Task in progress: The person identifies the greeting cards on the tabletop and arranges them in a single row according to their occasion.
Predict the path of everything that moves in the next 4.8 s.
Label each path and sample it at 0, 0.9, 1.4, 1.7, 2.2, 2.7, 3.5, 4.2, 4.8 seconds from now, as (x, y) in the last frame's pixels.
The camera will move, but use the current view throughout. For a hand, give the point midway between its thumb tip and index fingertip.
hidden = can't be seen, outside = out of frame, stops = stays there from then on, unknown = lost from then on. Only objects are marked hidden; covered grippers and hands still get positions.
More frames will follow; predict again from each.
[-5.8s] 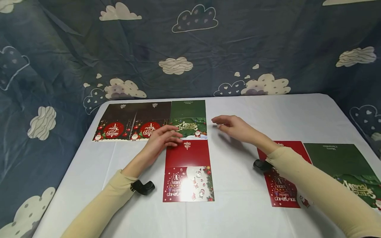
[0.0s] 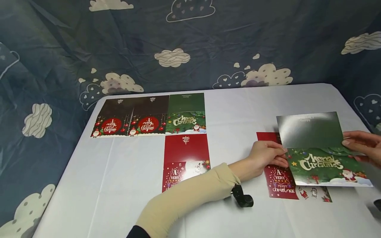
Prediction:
green Christmas card: (318, 148) (251, 113) (228, 106) (226, 107) (225, 108) stops
left hand: (291, 151) (232, 113) (213, 107) (211, 108) (210, 108) (210, 108) (188, 116) (162, 149) (167, 157)

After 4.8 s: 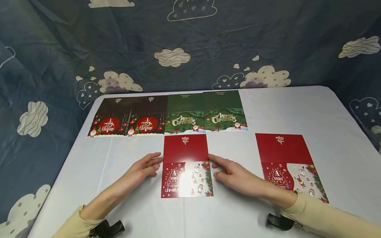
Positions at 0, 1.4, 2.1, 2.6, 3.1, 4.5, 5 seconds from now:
red Christmas card: (186, 162) (201, 157) (237, 124) (265, 108) (271, 105) (265, 106) (264, 107)
left hand: (166, 158) (182, 151) (217, 122) (244, 104) (252, 103) (245, 101) (244, 103)
right hand: (215, 163) (227, 149) (263, 117) (291, 104) (295, 100) (286, 101) (286, 103)

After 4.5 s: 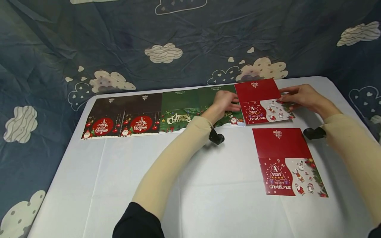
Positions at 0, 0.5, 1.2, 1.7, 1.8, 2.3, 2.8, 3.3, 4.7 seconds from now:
red Christmas card: (285, 158) (285, 158) (285, 158) (285, 158) (285, 158) (285, 158) (287, 158) (289, 160) (299, 139)
left hand: (241, 96) (239, 98) (242, 113) (252, 143) (254, 146) (263, 151) (265, 152) (265, 154) (272, 131)
right hand: (283, 94) (283, 96) (296, 102) (311, 136) (315, 142) (311, 155) (315, 151) (315, 151) (327, 130)

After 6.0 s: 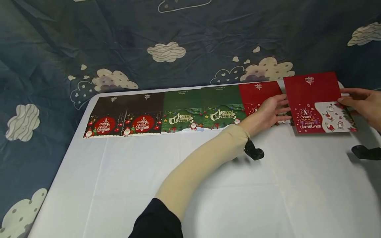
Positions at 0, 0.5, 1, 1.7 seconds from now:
red Christmas card: (316, 102) (313, 98) (310, 97) (307, 99)
left hand: (290, 96) (290, 88) (289, 88) (287, 88)

